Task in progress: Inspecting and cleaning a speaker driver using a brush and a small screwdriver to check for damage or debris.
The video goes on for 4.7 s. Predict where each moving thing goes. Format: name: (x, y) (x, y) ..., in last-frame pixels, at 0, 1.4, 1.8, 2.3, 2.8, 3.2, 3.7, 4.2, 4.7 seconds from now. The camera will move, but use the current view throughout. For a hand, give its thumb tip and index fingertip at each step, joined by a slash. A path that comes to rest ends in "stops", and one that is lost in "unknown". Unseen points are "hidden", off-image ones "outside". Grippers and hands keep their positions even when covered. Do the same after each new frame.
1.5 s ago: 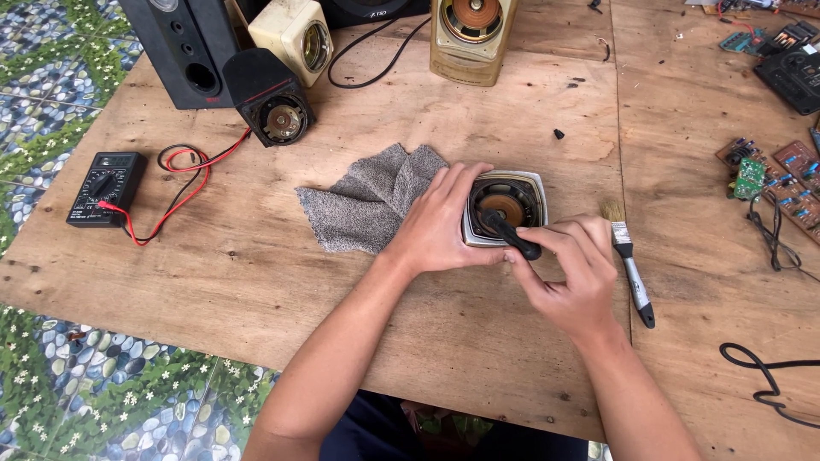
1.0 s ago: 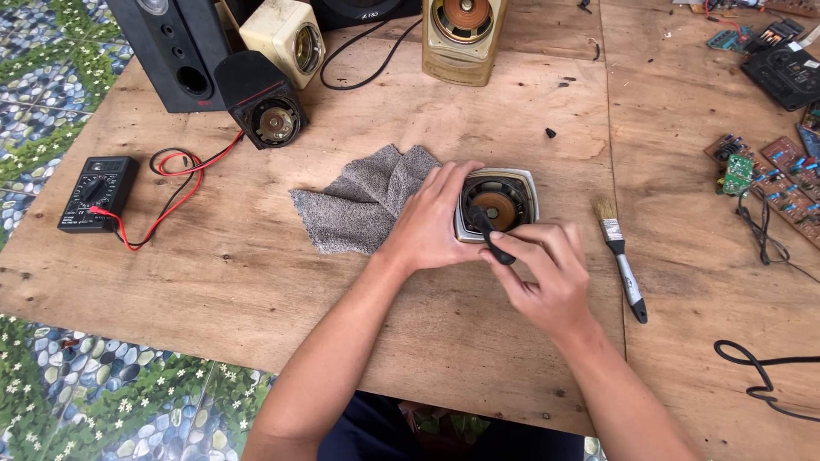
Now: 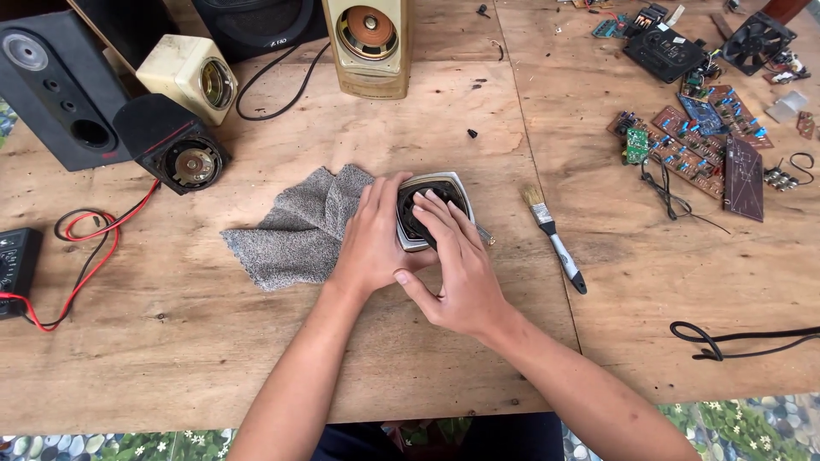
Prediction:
black screwdriver: (424, 205) (419, 208) (488, 229) (488, 189) (479, 205) (475, 212) stops
right hand: (396, 271)/(414, 209) (429, 254)/(409, 222) (500, 250)/(499, 226) (491, 205)/(487, 186) (478, 216)/(478, 206) (475, 236)/(479, 221) (476, 237)/(479, 228) stops

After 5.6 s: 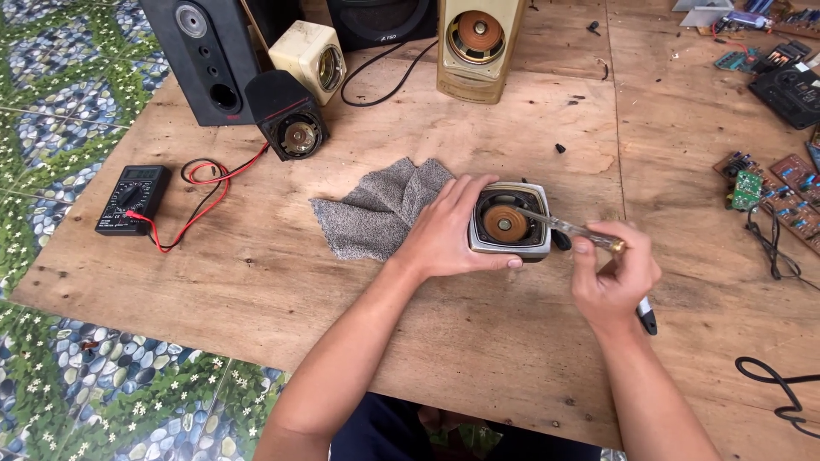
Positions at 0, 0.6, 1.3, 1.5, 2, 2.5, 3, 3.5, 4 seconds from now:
clear-handled tester screwdriver: (570, 229) (548, 230) (544, 225) (535, 229) (529, 232) (530, 231) (564, 205) (556, 249) (558, 251)
right hand: (578, 236)/(591, 229) (563, 235)/(568, 230) (557, 230)/(561, 222) (545, 234)/(547, 229) (540, 243)/(538, 240) (539, 241)/(543, 238) (574, 214)/(574, 207) (547, 263)/(554, 243) (547, 264)/(556, 259)

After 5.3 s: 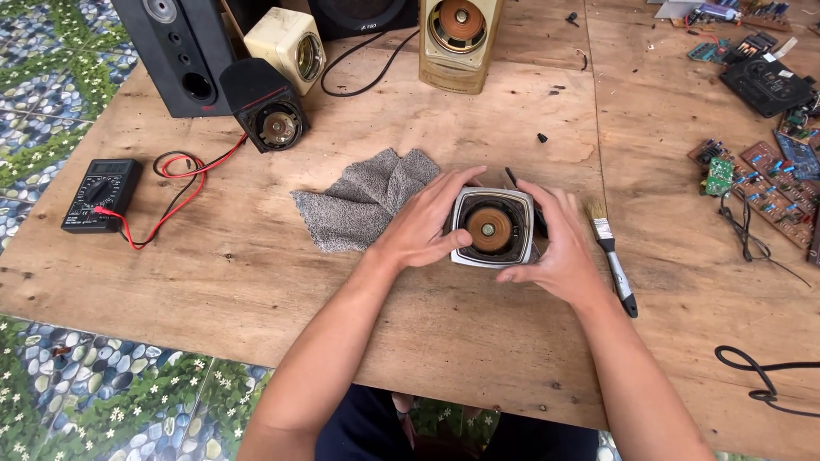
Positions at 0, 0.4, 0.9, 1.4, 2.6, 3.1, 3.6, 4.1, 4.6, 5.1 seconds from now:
small silver-framed dark speaker: (493, 228) (488, 226) (482, 225) (482, 228) (505, 215) (487, 211) (503, 241) (499, 247) (495, 243) (472, 216)
left hand: (476, 247)/(485, 171) (462, 229)/(480, 169) (483, 228)/(483, 184) (486, 229)/(480, 194) (500, 242)/(486, 171) (460, 225)/(446, 165) (509, 288)/(490, 187) (495, 260)/(480, 211) (484, 255)/(473, 201) (454, 240)/(428, 203)
right hand: (493, 286)/(521, 183) (481, 278)/(518, 188) (547, 210)/(556, 171) (538, 212)/(539, 182) (557, 225)/(541, 176) (475, 271)/(537, 177) (473, 286)/(537, 199) (472, 274)/(530, 214) (471, 280)/(535, 201) (498, 276)/(522, 179)

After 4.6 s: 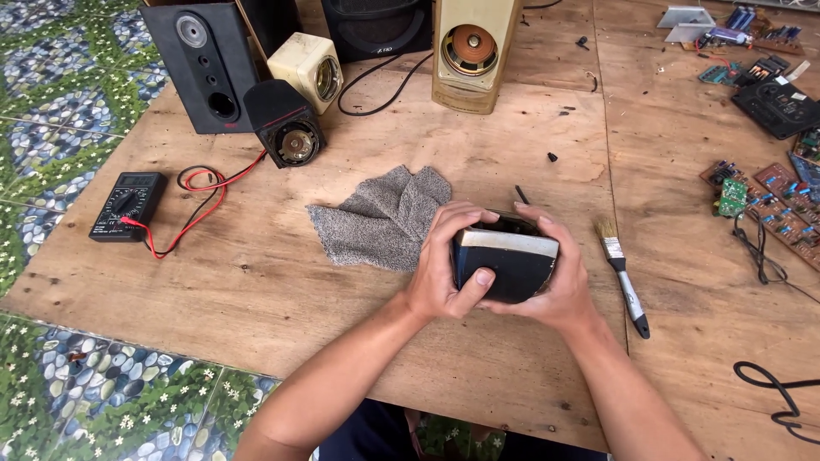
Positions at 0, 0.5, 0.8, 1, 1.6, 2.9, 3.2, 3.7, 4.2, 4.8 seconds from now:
small silver-framed dark speaker: (504, 260) (481, 233) (541, 232) (523, 243) (529, 266) (518, 254) (527, 252) (521, 246) stops
left hand: (492, 272)/(482, 219) (463, 256)/(438, 219) (512, 275)/(493, 217) (515, 303)/(499, 187) (516, 320)/(517, 213) (524, 304)/(506, 204) (539, 303)/(508, 205) (528, 288)/(498, 201) (506, 253)/(485, 194) (501, 259)/(486, 195)
right hand: (479, 296)/(543, 220) (506, 292)/(530, 198) (544, 258)/(579, 199) (551, 255)/(558, 199) (536, 289)/(542, 217) (573, 260)/(535, 200) (603, 259)/(549, 208) (572, 266)/(540, 204) (530, 248)/(536, 200) (522, 259)/(534, 203)

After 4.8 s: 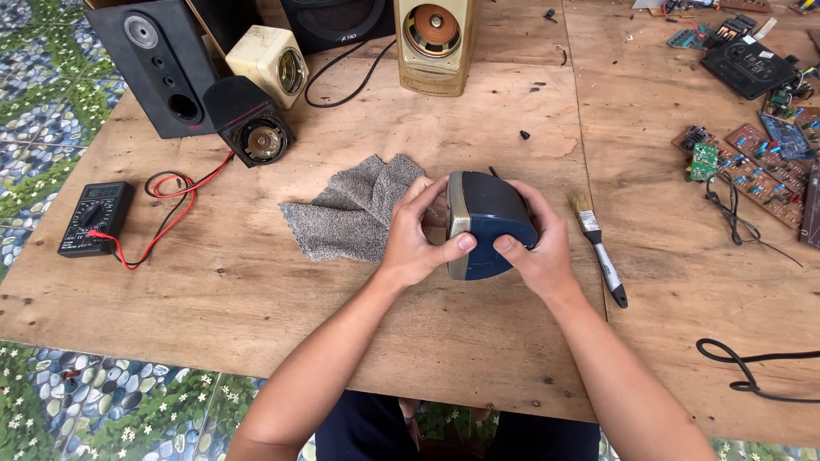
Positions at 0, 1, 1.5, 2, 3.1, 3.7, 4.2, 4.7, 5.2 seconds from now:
small silver-framed dark speaker: (488, 224) (483, 223) (481, 226) (483, 223) (483, 227) (472, 223) (465, 225) stops
left hand: (471, 242)/(454, 178) (468, 270)/(451, 178) (470, 277)/(457, 179) (472, 271)/(457, 177) (474, 271)/(458, 183) (468, 264)/(452, 178) stops
right hand: (490, 240)/(502, 182) (483, 270)/(505, 181) (475, 279)/(502, 187) (482, 274)/(503, 185) (480, 273)/(503, 189) (476, 265)/(497, 187) (474, 271)/(493, 194) stops

